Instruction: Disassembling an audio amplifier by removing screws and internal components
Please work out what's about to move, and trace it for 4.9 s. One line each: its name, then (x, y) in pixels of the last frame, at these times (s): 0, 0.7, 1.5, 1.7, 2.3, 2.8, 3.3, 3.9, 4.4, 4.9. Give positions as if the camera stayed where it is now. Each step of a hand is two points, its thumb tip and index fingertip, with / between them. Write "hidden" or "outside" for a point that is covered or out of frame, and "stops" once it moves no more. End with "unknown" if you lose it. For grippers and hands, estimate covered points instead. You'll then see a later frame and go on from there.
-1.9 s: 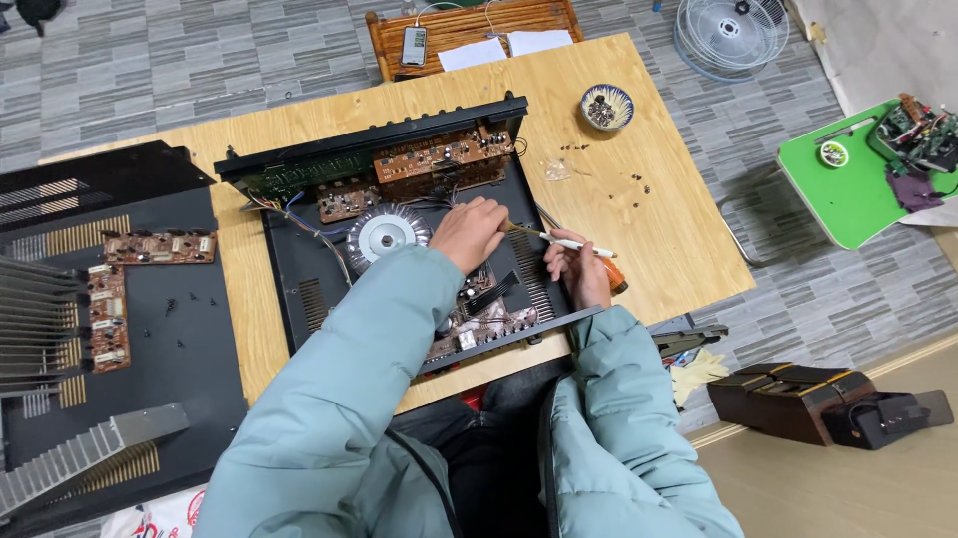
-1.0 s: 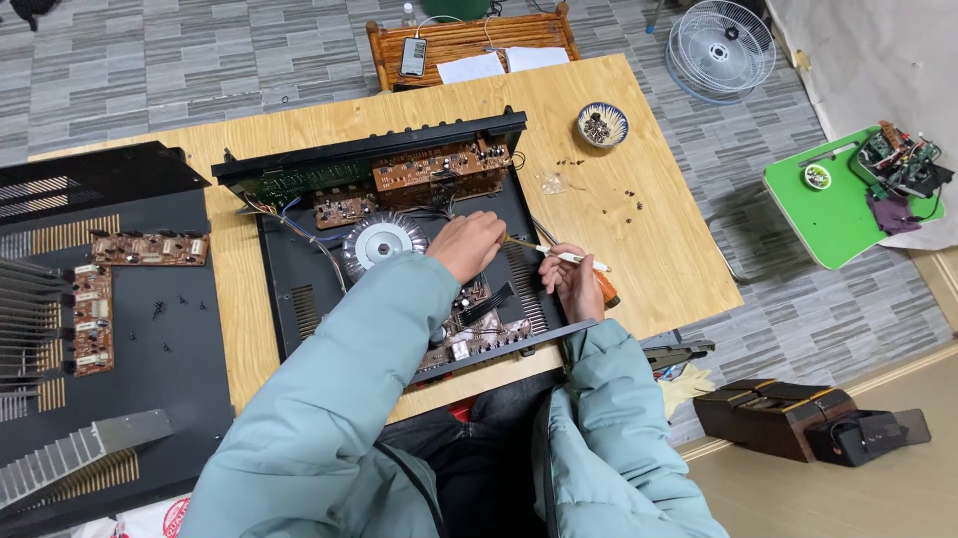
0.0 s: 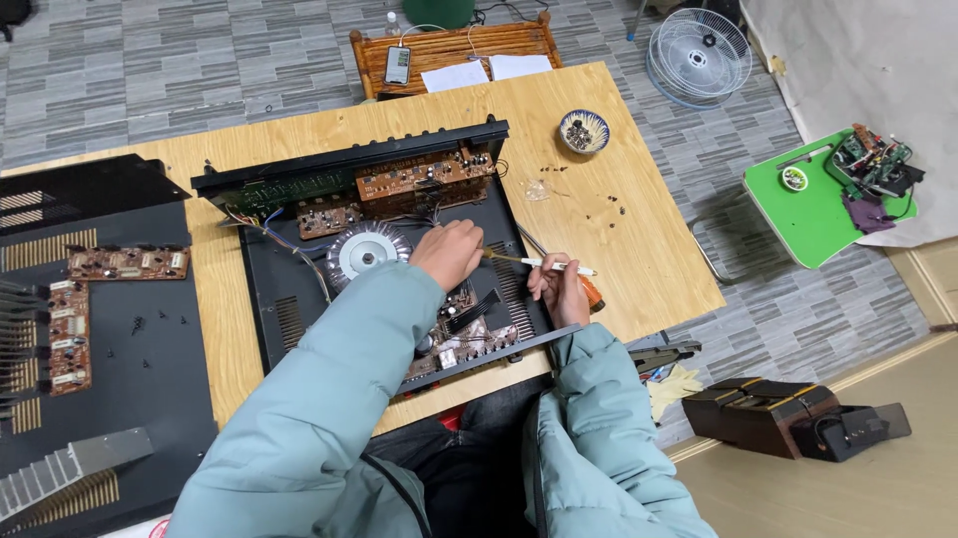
small white-handled brush: (540, 263) (540, 264) (543, 263) (542, 260) (543, 263) (542, 262) (544, 262) (558, 260) (549, 251) (540, 242)
left hand: (479, 252)/(474, 249) (478, 253)/(473, 249) (478, 254)/(472, 249) (480, 257)/(472, 251) (477, 252)/(471, 247) (479, 255)/(473, 249) (480, 253)/(473, 247) (495, 254)/(493, 237) (494, 221)/(495, 201) (505, 231)/(506, 213)
right hand: (580, 261)/(546, 266) (582, 261)/(546, 265) (580, 259)/(546, 262) (577, 259)/(545, 259) (577, 259)/(547, 264) (579, 260)/(547, 263) (579, 259)/(549, 262) (587, 254)/(568, 260) unknown

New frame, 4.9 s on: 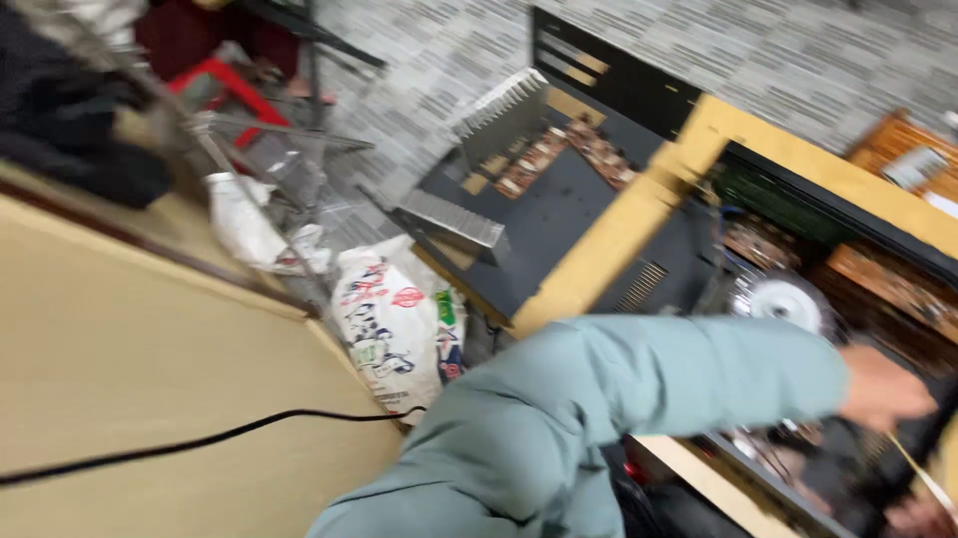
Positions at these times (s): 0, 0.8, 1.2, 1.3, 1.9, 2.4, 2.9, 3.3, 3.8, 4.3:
small white-handled brush: (927, 477) (938, 491) (945, 486) (941, 486) (944, 484) (943, 481) (943, 482) (933, 485) (937, 482) (953, 477)
left hand: (893, 422)/(919, 409) (877, 402)/(891, 390) (878, 403)/(880, 389) (880, 403)/(880, 388) (874, 397)/(875, 387) (878, 394)/(878, 386) (877, 392)/(878, 386) (879, 396)/(879, 388) (870, 394)/(872, 387) (871, 394)/(881, 387)
right hand: outside/(948, 467) outside/(951, 510) outside/(954, 492) outside/(949, 490) outside/(952, 489) outside/(954, 490) outside/(954, 490) outside/(942, 491) outside/(953, 497) outside

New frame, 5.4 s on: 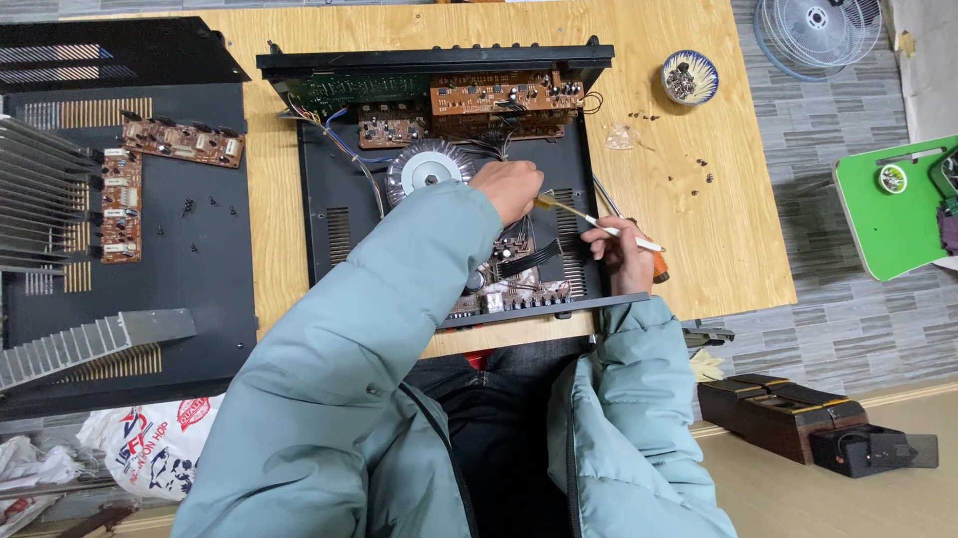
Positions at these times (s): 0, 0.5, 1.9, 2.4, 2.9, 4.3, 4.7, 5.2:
small white-handled brush: (599, 223) (602, 224) (592, 224) (658, 226) (610, 224) (538, 133) (538, 134) (553, 138)
left hand: (530, 198)/(526, 193) (531, 200)/(526, 196) (522, 201)/(523, 197) (538, 207)/(547, 177) (546, 204)/(546, 198) (520, 196)/(522, 185) stops
right hand: (631, 227)/(602, 219) (633, 224)/(604, 223) (616, 223)/(594, 223) (676, 235)/(664, 224) (609, 215)/(598, 217) (533, 125)/(543, 147) (534, 127)/(544, 148) (549, 120)/(551, 143)

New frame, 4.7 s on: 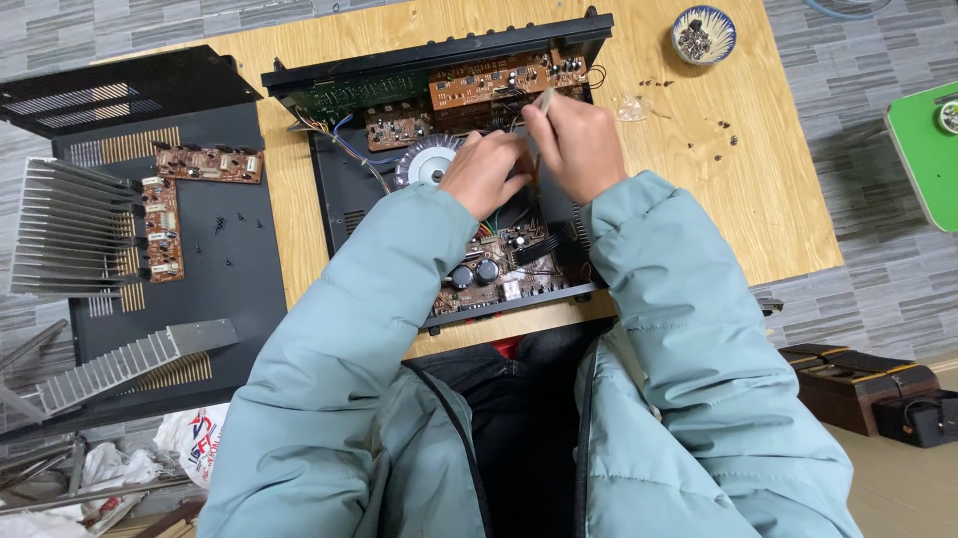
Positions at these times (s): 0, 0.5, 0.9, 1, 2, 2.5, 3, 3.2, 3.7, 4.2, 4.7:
left hand: (528, 178)/(525, 167) (529, 178)/(527, 164) (528, 177)/(527, 165) (524, 178)/(528, 166) (526, 181)/(530, 141) (525, 178)/(531, 137) (526, 181)/(528, 143) (526, 179)/(528, 132) (527, 182)/(528, 140) (527, 179)/(529, 154) (527, 177)/(531, 150)
right hand: (530, 108)/(544, 129) (544, 100)/(550, 122) (547, 97)/(551, 121) (547, 97)/(553, 122) (527, 113)/(535, 131) stops

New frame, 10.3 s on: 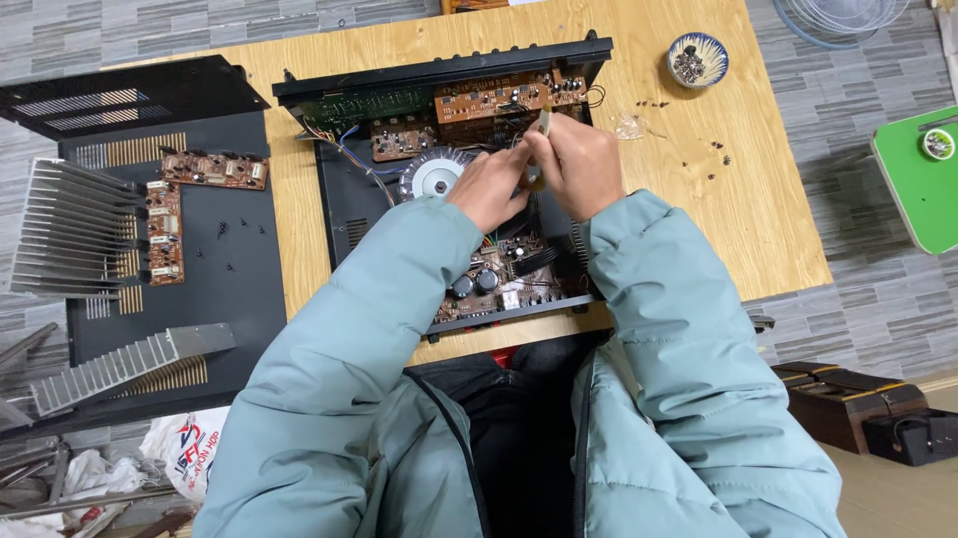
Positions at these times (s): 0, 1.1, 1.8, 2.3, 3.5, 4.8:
left hand: (528, 191)/(533, 156) (524, 187)/(531, 162) (525, 187)/(531, 164) (524, 189)/(532, 158) (525, 191)/(530, 163) (441, 96)/(442, 99)

